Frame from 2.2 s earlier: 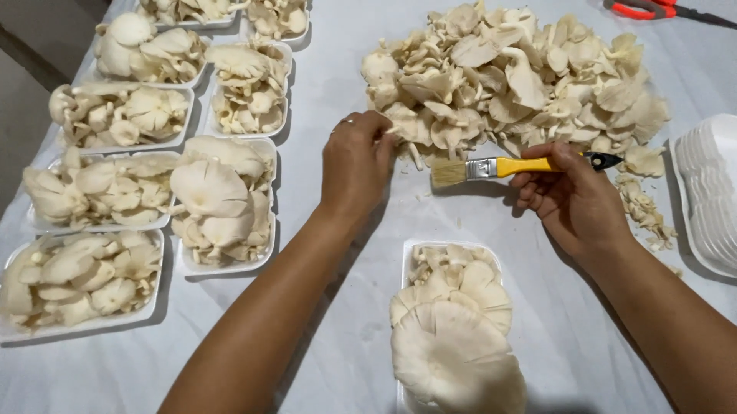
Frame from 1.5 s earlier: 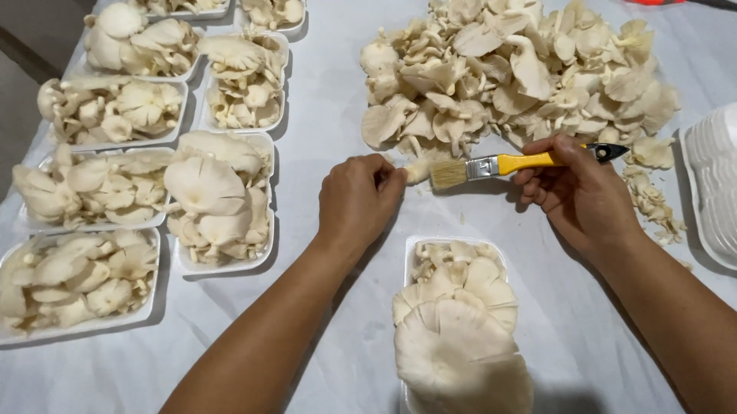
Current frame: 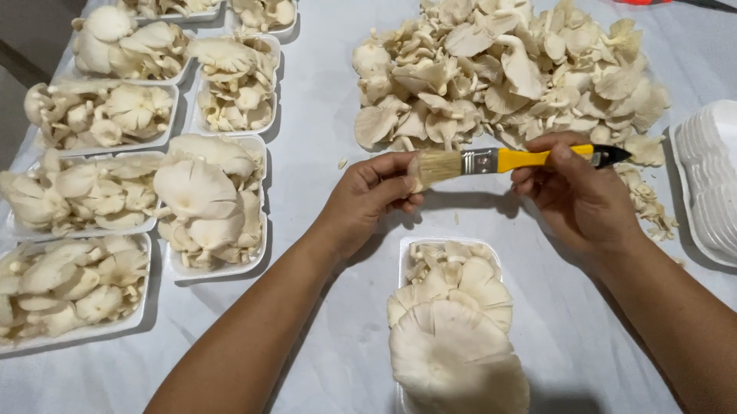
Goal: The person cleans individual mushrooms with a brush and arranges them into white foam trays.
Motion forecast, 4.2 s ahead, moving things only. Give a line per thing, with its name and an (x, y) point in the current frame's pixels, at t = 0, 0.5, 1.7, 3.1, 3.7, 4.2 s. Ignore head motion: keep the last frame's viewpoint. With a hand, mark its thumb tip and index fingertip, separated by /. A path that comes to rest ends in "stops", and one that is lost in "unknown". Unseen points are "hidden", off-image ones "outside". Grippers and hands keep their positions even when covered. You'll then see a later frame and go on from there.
yellow-handled brush: (515, 160) (498, 185) (517, 168) (539, 145) (546, 137) (552, 134)
small oyster mushroom: (415, 173) (420, 165) (416, 173) (482, 297) stops
left hand: (416, 182)/(427, 159) (410, 178)/(421, 160) (414, 186)/(428, 161) (480, 292)/(481, 297) (461, 211)/(478, 227) (390, 170)/(388, 139)
right hand: (553, 149)/(536, 148) (538, 175)/(516, 172) (558, 154)/(538, 156) (576, 133)/(564, 135) (585, 130)/(571, 131) (593, 130)/(574, 129)

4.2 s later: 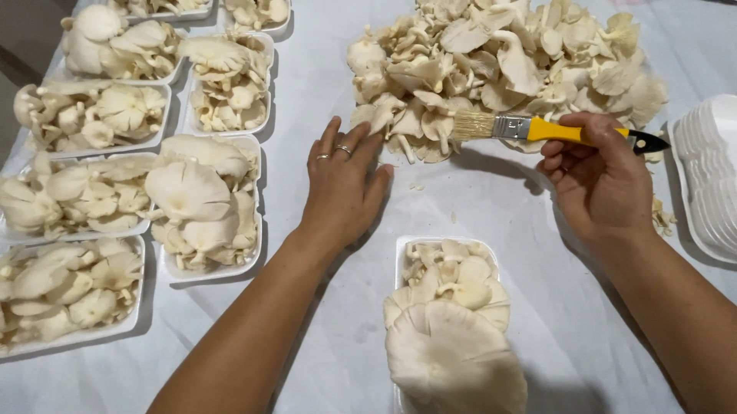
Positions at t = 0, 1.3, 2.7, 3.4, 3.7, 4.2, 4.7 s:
yellow-handled brush: (547, 130) (503, 154) (517, 147) (471, 187) (511, 145) (490, 173) (497, 168)
round-capped oyster mushroom: (373, 116) (391, 163) (395, 176) (397, 169) (390, 160) (394, 153) (405, 166)
left hand: (385, 167)/(382, 137) (373, 180)/(387, 133) (379, 148)/(378, 123) (372, 143)/(389, 129) (369, 152)/(365, 124) (384, 160)/(386, 142) (402, 188)/(409, 145)
right hand: (588, 125)/(569, 124) (548, 150)/(519, 146) (566, 153)/(546, 140) (512, 184)/(490, 175) (553, 152)/(538, 140) (531, 168)/(512, 160) (541, 162)/(523, 155)

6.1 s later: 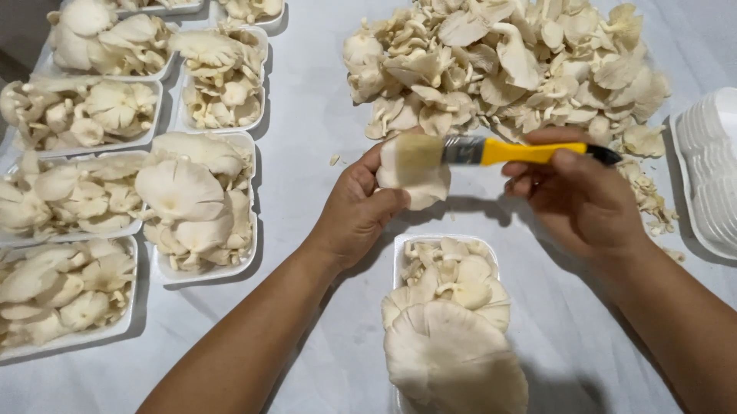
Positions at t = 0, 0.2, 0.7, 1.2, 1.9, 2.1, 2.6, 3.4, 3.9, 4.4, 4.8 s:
yellow-handled brush: (502, 152) (497, 148) (529, 119) (527, 124) (526, 128) (488, 165) (505, 137) (506, 137) (505, 137) (512, 135) (516, 130)
round-capped oyster mushroom: (415, 173) (417, 175) (405, 168) (397, 167) (392, 173) (392, 174) (391, 179) (380, 179) stops
left hand: (411, 199)/(418, 136) (415, 203)/(421, 138) (401, 183)/(409, 133) (395, 162)/(403, 147) (352, 134)/(391, 152) (338, 135)/(390, 147) (379, 162)/(379, 128) (179, 150)/(186, 130) (178, 107)/(169, 118) (294, 134)/(310, 152) (364, 154)/(357, 161)
right hand: (552, 158)/(532, 143) (546, 160)/(528, 142) (584, 132)/(563, 119) (583, 131)/(560, 122) (583, 132)/(558, 123) (541, 164)/(518, 156) (556, 146)/(536, 131) (562, 143)/(537, 131) (564, 143)/(539, 130) (568, 139)/(544, 128) (569, 133)/(548, 122)

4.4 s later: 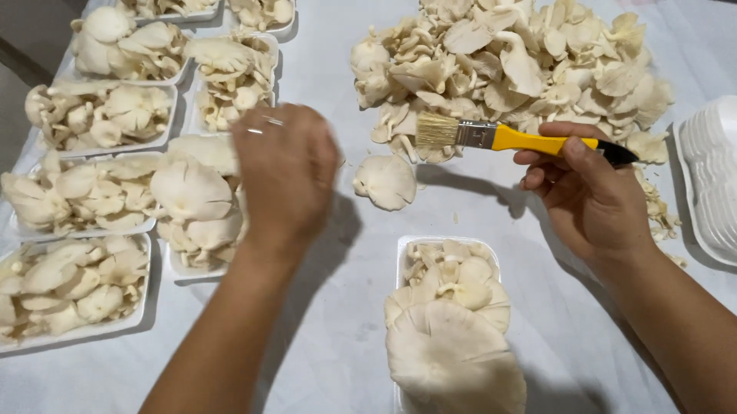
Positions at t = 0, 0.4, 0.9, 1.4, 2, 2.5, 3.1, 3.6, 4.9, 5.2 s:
yellow-handled brush: (515, 139) (520, 135) (519, 135) (518, 136) (520, 135) (521, 137) (522, 142) (528, 126) (485, 167) (498, 145)
round-capped oyster mushroom: (386, 182) (386, 182) (386, 182) (386, 182) (386, 182) (393, 180) (397, 165) (399, 166) (406, 168) (407, 173)
left hand: (305, 136)/(320, 154) (371, 157)/(365, 164) (360, 143)/(334, 168) (344, 132)/(337, 175) (321, 153)/(339, 131) (377, 182)/(363, 189) (395, 181)/(398, 145) (393, 185)/(399, 143) (402, 203)/(411, 148) (401, 204)/(413, 148)
right hand: (570, 144)/(547, 132) (571, 138)/(551, 127) (570, 138)/(550, 130) (570, 138)/(551, 128) (571, 138)/(552, 128) (571, 139)/(552, 130) (577, 145)/(554, 135) (580, 136)/(572, 125) (536, 172)/(519, 163) (543, 156)/(534, 142)

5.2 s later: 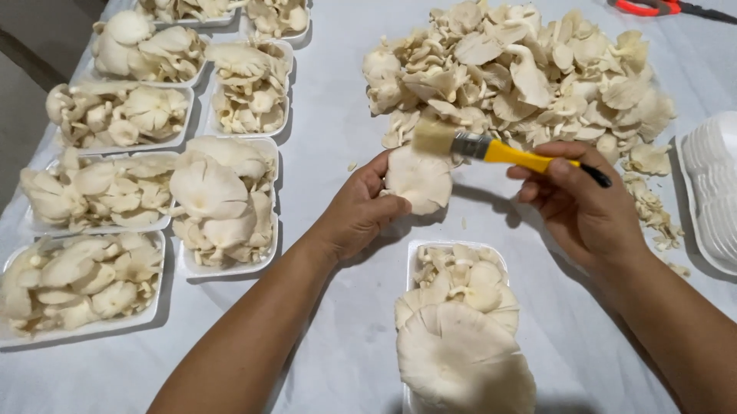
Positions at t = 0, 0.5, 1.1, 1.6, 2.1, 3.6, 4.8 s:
yellow-handled brush: (507, 154) (483, 178) (500, 182) (528, 149) (528, 151) (544, 141) (543, 142)
round-capped oyster mushroom: (418, 179) (413, 177) (400, 160) (498, 261) (489, 319) (481, 310) hidden
foam tray filled with mushrooms: (459, 329) (459, 329) (459, 329) (459, 329) (459, 329) (461, 333) outside
left hand: (410, 210)/(423, 155) (376, 156)/(398, 156) (382, 158)/(395, 139) (494, 267)/(484, 189) (490, 282)/(486, 280) (433, 250)/(434, 259) outside
right hand: (551, 166)/(542, 153) (529, 187)/(514, 173) (545, 173)/(531, 170) (576, 148)/(567, 146) (575, 149)/(562, 146) (593, 139)/(580, 138) (597, 140)/(583, 140)

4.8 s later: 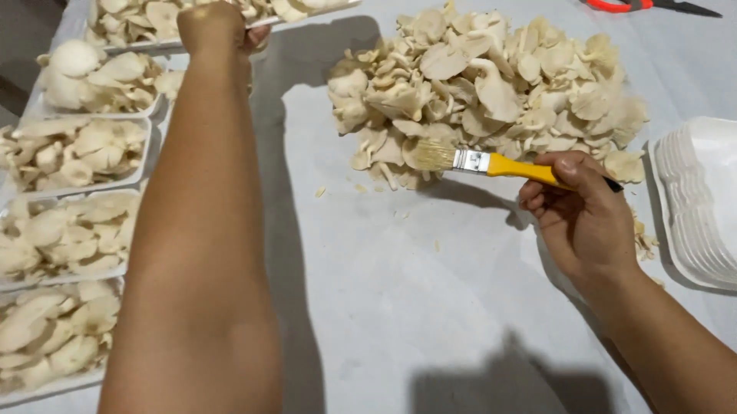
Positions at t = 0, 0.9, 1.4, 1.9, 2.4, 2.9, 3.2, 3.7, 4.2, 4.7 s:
yellow-handled brush: (508, 167) (505, 174) (509, 172) (509, 170) (506, 176) (490, 190) (493, 184) (481, 187) (480, 188) (493, 193)
foam tray filled with mushrooms: (294, 6) (315, 22) (309, 38) (304, 29) (298, 20) (310, 17) stops
empty white foam tray: (716, 190) (716, 190) (716, 190) (716, 190) (716, 190) (716, 190) (716, 190) outside outside (547, 356)
left hand: (247, 16)/outside (292, 52)/(290, 58) (289, 62)/(293, 50) (319, 58)/(299, 56) (327, 59)/(302, 51) (561, 32)/(573, 31) outside outside outside outside
right hand: (559, 165)/(546, 165) (559, 169)/(541, 170) (563, 172)/(552, 172) (562, 171)/(549, 170) (560, 173)/(547, 174) (533, 182)/(523, 187) (535, 175)/(514, 175) (525, 176)/(506, 180) (525, 180)/(505, 177) (524, 191)/(517, 184)

